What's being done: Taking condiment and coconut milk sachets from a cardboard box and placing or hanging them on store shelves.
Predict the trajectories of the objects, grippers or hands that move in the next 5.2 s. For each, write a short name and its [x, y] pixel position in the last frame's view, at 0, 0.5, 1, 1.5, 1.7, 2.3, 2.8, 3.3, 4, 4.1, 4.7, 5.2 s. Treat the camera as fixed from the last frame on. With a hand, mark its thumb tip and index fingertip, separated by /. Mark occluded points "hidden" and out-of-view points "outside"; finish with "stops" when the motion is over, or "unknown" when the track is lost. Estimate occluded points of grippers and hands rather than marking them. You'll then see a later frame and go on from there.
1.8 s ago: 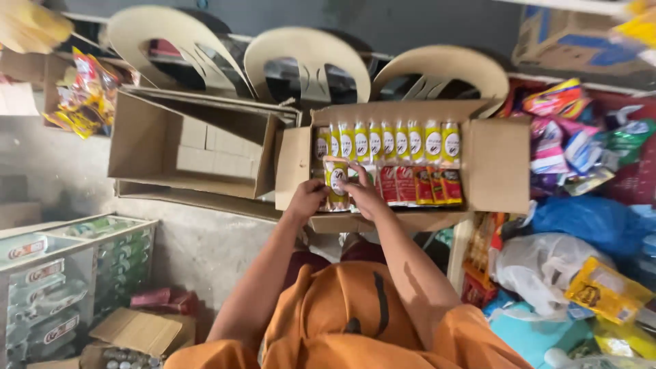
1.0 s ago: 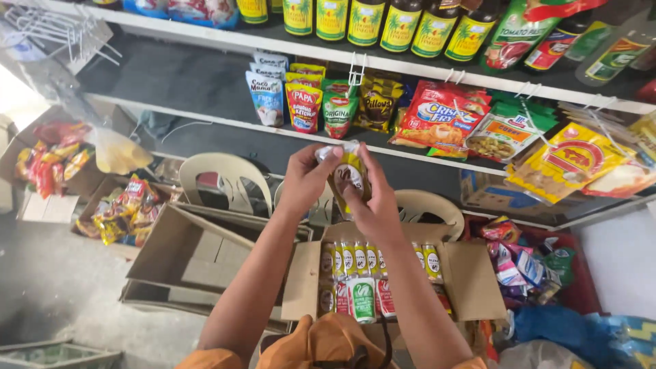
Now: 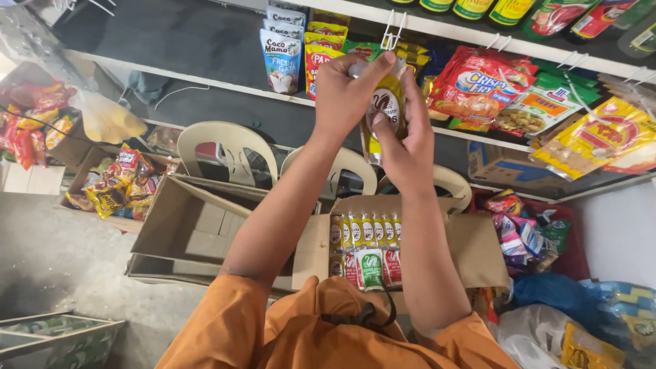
yellow patis sachet: [382, 111] [378, 102] [390, 79] [396, 74] [399, 77] [399, 74] [406, 63] hidden hidden hidden hidden [409, 38]
yellow patis sachet: hidden hidden hidden hidden hidden hidden hidden hidden hidden hidden [366, 237] [387, 165]
left hand: [389, 57]/[375, 85] [380, 59]/[370, 80] [393, 37]/[382, 36] [399, 35]/[394, 34] [400, 40]/[393, 40] [396, 40]/[392, 38] [403, 43]/[398, 38] [371, 154]/[363, 149] [341, 282]/[341, 273] [338, 281]/[335, 272] [367, 215]/[357, 205] [399, 127]/[380, 137]
right hand: [378, 116]/[407, 70] [371, 109]/[397, 71] [389, 87]/[398, 39] [384, 84]/[408, 41] [386, 84]/[411, 43] [383, 100]/[407, 66] [380, 114]/[414, 81] [370, 227]/[370, 226] [338, 285]/[350, 275] [338, 280]/[350, 268] [366, 245]/[374, 230] [369, 192]/[400, 130]

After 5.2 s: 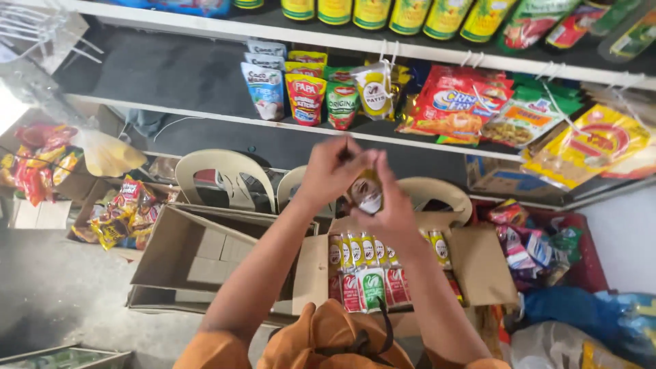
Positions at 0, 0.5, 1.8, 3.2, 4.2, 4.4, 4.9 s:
yellow patis sachet: [365, 189] [367, 153] [368, 119] hidden hidden hidden hidden
yellow patis sachet: [345, 252] [345, 252] [345, 252] [345, 252] [345, 252] [345, 252] [354, 282]
yellow patis sachet: [335, 254] [335, 254] [335, 254] [335, 254] [335, 254] [335, 254] [349, 283]
left hand: [371, 154]/[356, 164] [371, 101]/[367, 112] [368, 83]/[364, 87] [336, 221]/[334, 206] [335, 294]/[333, 276] [324, 296]/[324, 279] [328, 293]/[329, 281]
right hand: [351, 213]/[376, 156] [355, 174]/[388, 111] [353, 132]/[381, 91] [354, 259]/[365, 239] [341, 288]/[340, 286] [339, 286]/[341, 285] [355, 284]/[358, 283]

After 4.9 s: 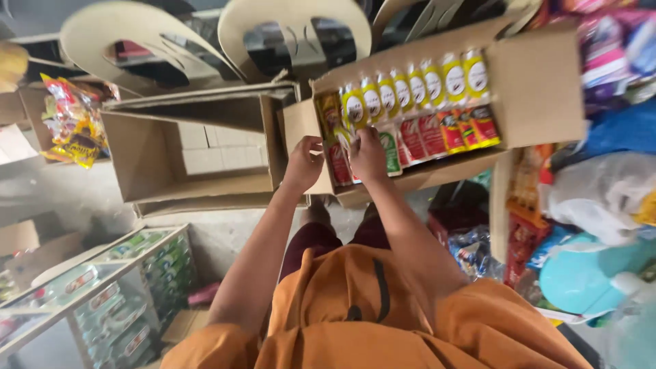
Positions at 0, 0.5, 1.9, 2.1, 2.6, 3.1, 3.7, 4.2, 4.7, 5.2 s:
yellow patis sachet: [348, 139] [375, 157] hidden hidden hidden hidden hidden hidden hidden hidden
yellow patis sachet: [343, 141] [361, 155] outside outside outside outside outside outside outside outside
left hand: [321, 155]/[320, 140] [385, 171]/[389, 150] outside outside outside outside outside unknown
right hand: [354, 136]/[359, 133] [372, 123]/[381, 116] unknown

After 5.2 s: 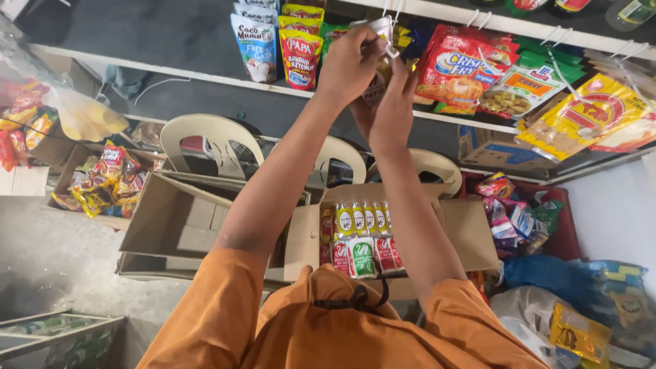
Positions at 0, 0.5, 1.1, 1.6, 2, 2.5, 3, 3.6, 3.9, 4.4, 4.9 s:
yellow patis sachet: [377, 78] [375, 60] hidden hidden hidden hidden [361, 30] stops
yellow patis sachet: [344, 220] [344, 220] [344, 220] [344, 220] [344, 220] [355, 231] [354, 176] [367, 102] [367, 100] [360, 89] [373, 67]
left hand: [382, 45]/[375, 41] [357, 39]/[362, 21] [321, 200]/[323, 192] [331, 252]/[333, 251] [336, 251]/[338, 241] [327, 240]/[329, 225] [369, 208]/[369, 181] [370, 97]/[375, 80] [362, 89]/[375, 77] [350, 77]/[355, 70] [363, 72]/[348, 64]
right hand: [348, 96]/[396, 54] [361, 80]/[400, 40] [366, 206]/[372, 196] [337, 270]/[338, 273] [335, 252]/[338, 255] [352, 240]/[355, 240] [371, 166]/[371, 164] [379, 81]/[403, 48] [378, 77]/[398, 45] [368, 70]/[379, 53] [380, 49]/[388, 22]

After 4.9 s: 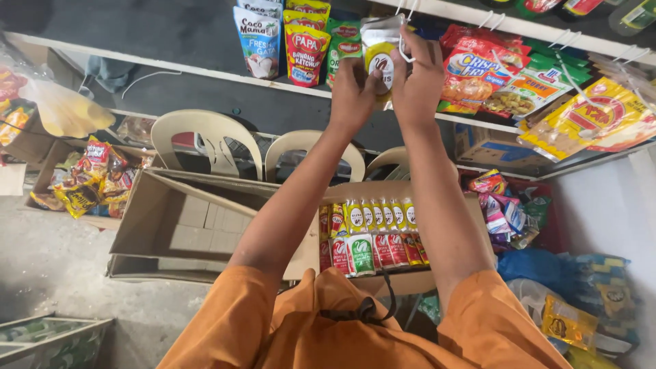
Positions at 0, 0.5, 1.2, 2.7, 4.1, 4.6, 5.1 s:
yellow patis sachet: [381, 68] [343, 51] [343, 51] [343, 51] [343, 51] hidden hidden
yellow patis sachet: [356, 216] [356, 216] [356, 216] [346, 127] [349, 84] [326, 48] [326, 48]
left hand: [374, 73]/[360, 65] [356, 173]/[348, 166] [350, 234]/[344, 228] [354, 136]/[355, 113] [343, 86]/[331, 79] [333, 129]/[319, 114] [355, 234]/[350, 228]
right hand: [394, 53]/[403, 28] [375, 189]/[376, 186] [367, 231]/[371, 228] [358, 118]/[375, 86] [354, 73]/[370, 46] [371, 134]/[381, 122] [383, 241]/[381, 242]

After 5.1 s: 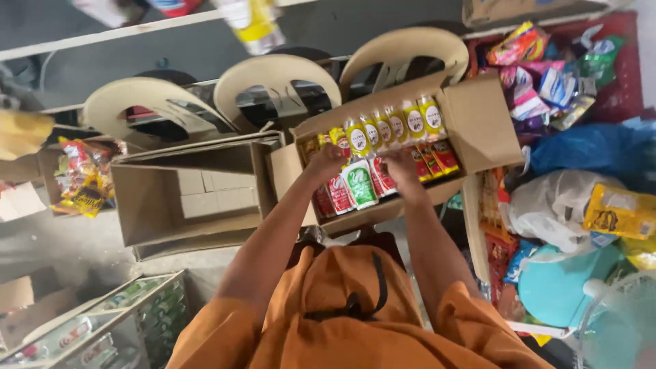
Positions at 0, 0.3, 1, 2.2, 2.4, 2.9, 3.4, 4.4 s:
yellow patis sachet: [357, 137] [357, 137] [362, 137] [178, 23] [182, 16] [178, 1] [208, 16] outside
left hand: [346, 160]/[340, 152] [346, 161]/[347, 159] [347, 162]/[339, 138] [109, 69]/[151, 49] [111, 59]/[151, 44] [101, 55]/[152, 41] outside outside
right hand: [381, 158]/[379, 160] [366, 168]/[367, 174] [368, 143]/[373, 137] outside outside outside outside outside

